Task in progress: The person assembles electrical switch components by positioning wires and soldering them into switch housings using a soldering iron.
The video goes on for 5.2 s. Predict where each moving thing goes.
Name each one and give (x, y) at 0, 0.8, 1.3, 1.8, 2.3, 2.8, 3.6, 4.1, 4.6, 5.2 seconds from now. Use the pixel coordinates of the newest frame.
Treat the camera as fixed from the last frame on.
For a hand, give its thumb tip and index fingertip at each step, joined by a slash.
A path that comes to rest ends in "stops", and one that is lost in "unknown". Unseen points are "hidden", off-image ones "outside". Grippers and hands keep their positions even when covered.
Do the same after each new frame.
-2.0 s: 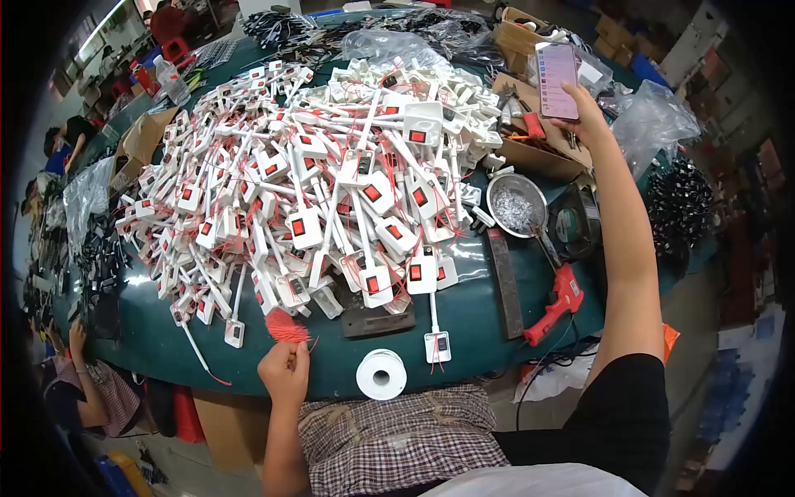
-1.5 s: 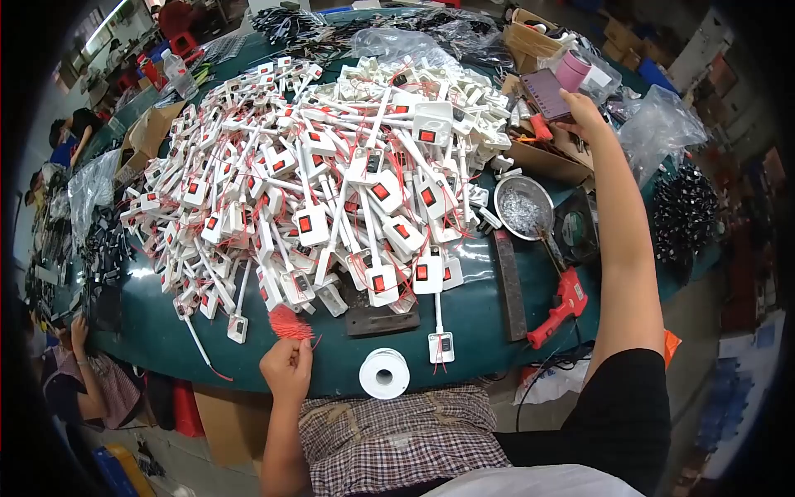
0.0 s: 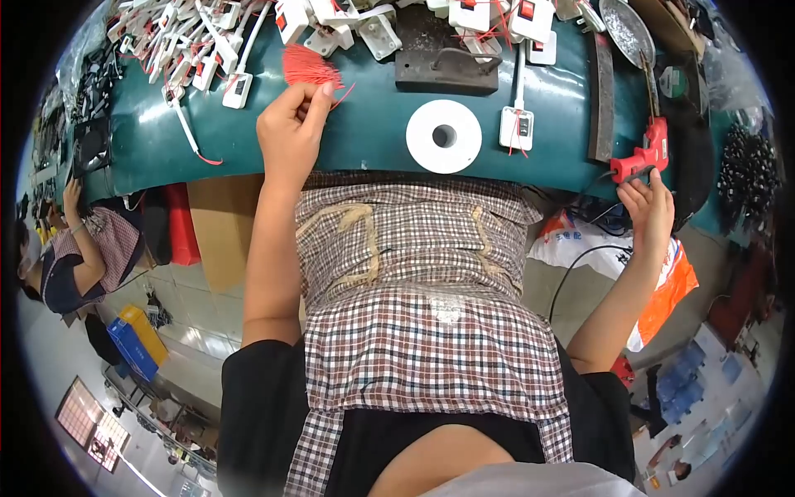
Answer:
red soldering gun: (651, 149) (682, 182) (700, 162) outside (648, 52) (615, 57) (576, 116) (548, 102) (589, 111) (580, 158)
white switch housing with stem and red wires: (174, 94) (174, 94) (174, 94) (174, 94) (174, 94) (174, 94) (148, 108) (235, 96) (398, 133) (395, 142)
white square plastic cover: hidden hidden hidden hidden (594, 69) (583, 88) (473, 143) (449, 140) stops
left hand: (329, 88)/(326, 103) (397, 171)/(385, 169) (359, 138)/(350, 140) (343, 145)/(335, 149) (333, 142)/(326, 146) (209, 119)/(207, 122) (159, 116)/(153, 117) (242, 136)/(238, 87) (379, 174)/(386, 109) (417, 159)/(404, 130)
right hand: (656, 169)/(644, 174) (667, 200)/(666, 171) (632, 121)/(673, 115) (574, 2)/outside (605, 71)/(645, 63) (589, 75)/(625, 61) (495, 129)/(555, 99) (481, 134)/(531, 85) (448, 121)/(493, 57) (456, 153)/(487, 115)

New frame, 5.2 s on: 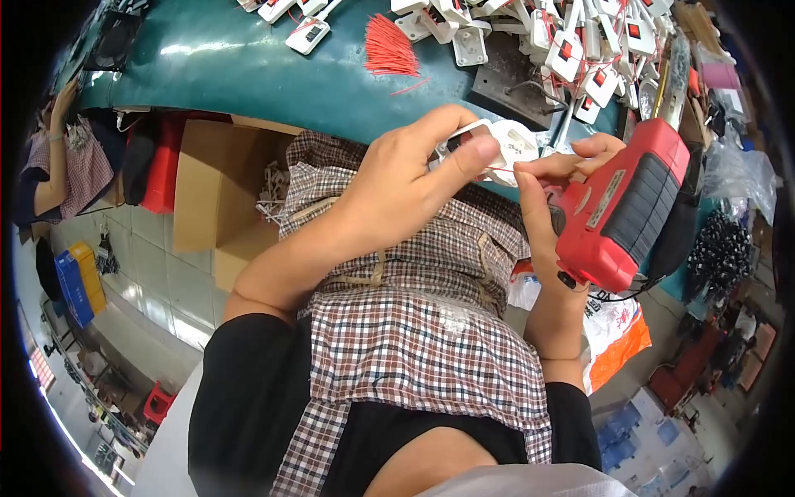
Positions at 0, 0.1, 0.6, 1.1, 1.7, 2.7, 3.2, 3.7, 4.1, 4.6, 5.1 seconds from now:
red soldering gun: (625, 205) (626, 212) (623, 212) (627, 304) (603, 300) (601, 296) (602, 297) (609, 301) (604, 296) (608, 298) (614, 302)
white switch housing with stem and red wires: (467, 145) (471, 147) (463, 167) (475, 150) stops
left hand: (495, 167)/(480, 138) (495, 161)/(477, 146) (490, 178)/(480, 145) (492, 147)/(479, 132) stops
right hand: (524, 173)/(572, 151) (527, 177)/(571, 160) (540, 188)/(583, 164) (575, 312)/(589, 277) (558, 301)/(565, 292) (559, 296)/(568, 284) (551, 300)/(563, 287) (550, 303)/(565, 289) (550, 299)/(562, 286) (552, 301)/(563, 287) (561, 300)/(570, 291)

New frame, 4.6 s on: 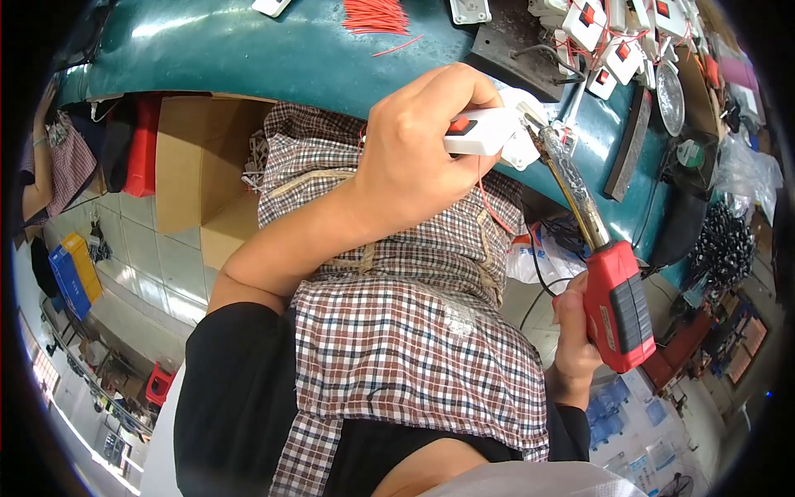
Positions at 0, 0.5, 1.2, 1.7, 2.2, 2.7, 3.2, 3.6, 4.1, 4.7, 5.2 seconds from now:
red soldering gun: (616, 298) (623, 304) (646, 274) (655, 283) (648, 239) (610, 227) (664, 298) (630, 318) (620, 314) (636, 319) (632, 314)
white switch housing with stem and red wires: (477, 132) (478, 132) (484, 118) (500, 106) (501, 80) (486, 90) (488, 88) (494, 84) (498, 86) (504, 86) (506, 86)
left hand: (497, 127)/(483, 115) (498, 127)/(486, 116) (503, 121)/(491, 100) (509, 120)/(501, 93) (499, 106)/(540, 109) (507, 134)/(503, 126) (498, 134)/(496, 130) (499, 132)/(496, 129) (502, 133)/(496, 129) (511, 133)/(505, 124) (510, 135)/(507, 124)
right hand: (557, 295)/(570, 282) (567, 296)/(576, 288) (507, 243)/(602, 198) (520, 216)/(609, 198) (548, 174)/(609, 162) (542, 174)/(565, 169) (611, 282)/(636, 248) (584, 317)/(596, 302) (574, 311)/(585, 299) (580, 319)/(600, 302) (569, 321)/(596, 299)

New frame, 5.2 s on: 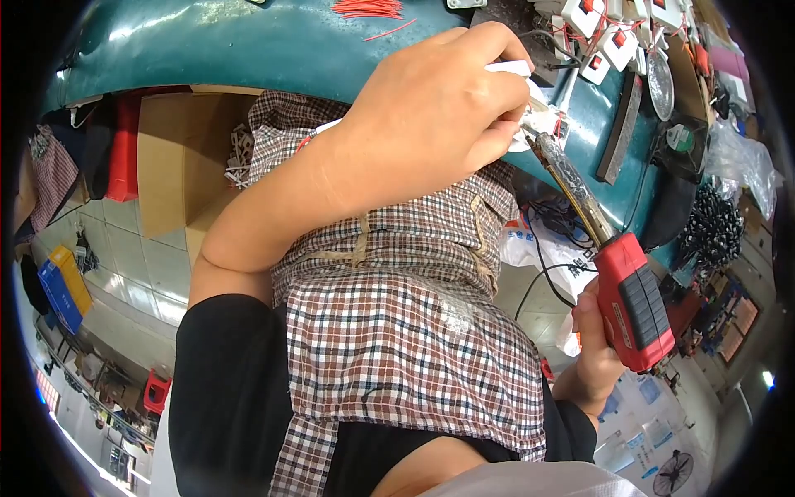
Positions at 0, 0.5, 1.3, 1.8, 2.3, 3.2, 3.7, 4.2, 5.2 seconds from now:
red soldering gun: (631, 294) (654, 322) (593, 150) (605, 162) (625, 217) (629, 242) (611, 236) (576, 189) (666, 282)
white switch housing with stem and red wires: (506, 70) (502, 67) (495, 68) (514, 74) (211, 126) hidden hidden hidden hidden
white switch housing with stem and red wires: (558, 127) (558, 127) (558, 127) (578, 140) (589, 171) (589, 167) (574, 161) (548, 129) (525, 96)
white square plastic cover: (535, 117) (535, 117) (534, 116) (557, 126) (244, 149) hidden hidden hidden hidden
white spool of solder wire: (524, 121) (524, 121) (524, 121) (524, 121) (524, 121) (524, 121) (496, 96) (399, 47) (625, 168)
left hand: (510, 119)/(507, 108) (507, 122)/(505, 112) (501, 115)/(496, 106) (518, 118)/(508, 109) (225, 137)/(202, 132) (343, 153)/(331, 108) (484, 117)/(506, 59) (408, 77)/(405, 2) (602, 180)/(647, 131)
right hand: (569, 303)/(594, 281) (603, 308)/(616, 303) (535, 141)/(606, 152) (560, 154)/(614, 164) (575, 179)/(620, 197) (575, 180)/(602, 188) (551, 175)/(589, 172) (515, 142)/(595, 160) (642, 219)/(659, 233)

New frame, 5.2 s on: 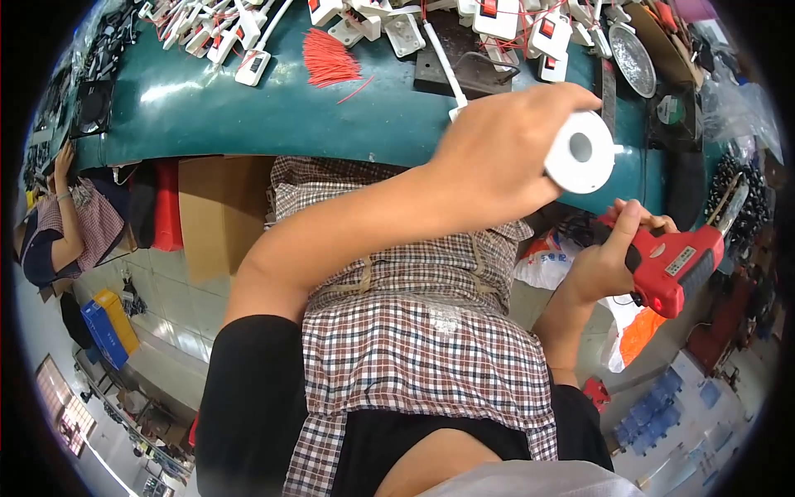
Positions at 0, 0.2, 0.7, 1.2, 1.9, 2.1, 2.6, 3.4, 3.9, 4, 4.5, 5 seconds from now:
red soldering gun: (672, 265) (670, 267) (651, 274) (627, 291) (581, 251) (537, 246) (559, 254) (603, 238) (608, 211) (605, 204) (615, 189) (614, 189)
white switch housing with stem and red wires: (458, 112) (458, 112) (471, 132) (457, 116) (444, 141) stops
white spool of solder wire: (578, 152) (583, 135) (573, 128) stops
left hand: (562, 173)/(587, 106) (567, 143)/(589, 105) (465, 135)/(481, 121) (465, 151)/(464, 145) (450, 174)/(446, 167) (446, 168)/(443, 161) (438, 143)/(433, 138) (435, 144)/(434, 136) stops
right hand: (630, 202)/(653, 212) (630, 212)/(653, 220) (604, 230)/(635, 228) (568, 251)/(598, 239) (490, 243)/(541, 199) (453, 236)/(500, 179) (480, 250)/(512, 202) (555, 258)/(562, 246) (565, 241)/(565, 219) (567, 226)/(567, 224) (577, 223)/(574, 200) (576, 225)/(572, 202)

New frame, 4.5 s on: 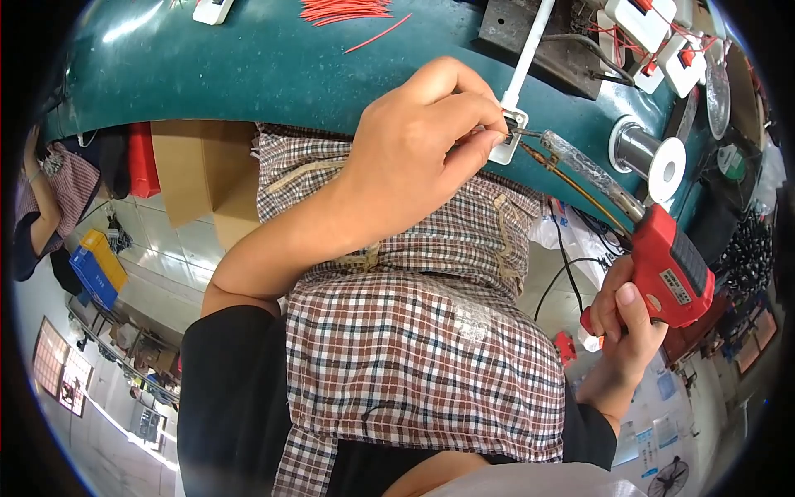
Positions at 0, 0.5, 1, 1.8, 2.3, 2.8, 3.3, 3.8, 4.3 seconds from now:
red soldering gun: (668, 265) (667, 262) (672, 259) (672, 262) (676, 280) (674, 289) (671, 292) (661, 294) (672, 296)
white switch housing with stem and red wires: (508, 134) (507, 133) (507, 133) (507, 135) (506, 135) (508, 135) (499, 132) (499, 132) (536, 134)
short red wire: (379, 35) (379, 35) (379, 35) (379, 35) (379, 35) (379, 35) (397, 30) (507, 142) hidden
left hand: (487, 131)/(491, 126) (483, 129)/(491, 123) (483, 129)/(492, 122) (481, 131)/(490, 124) (481, 129)/(492, 124) (487, 135)/(493, 125) (394, 38)/(377, 26) (477, 136)/(477, 123) (529, 175)/(529, 169)
right hand: (621, 287)/(622, 243) (619, 286)/(619, 244) (625, 283)/(625, 241) (625, 286)/(628, 241) (631, 294)/(625, 280) (631, 301)/(622, 296) (634, 303)/(618, 303) (620, 303)/(611, 297) (633, 297)/(622, 295)

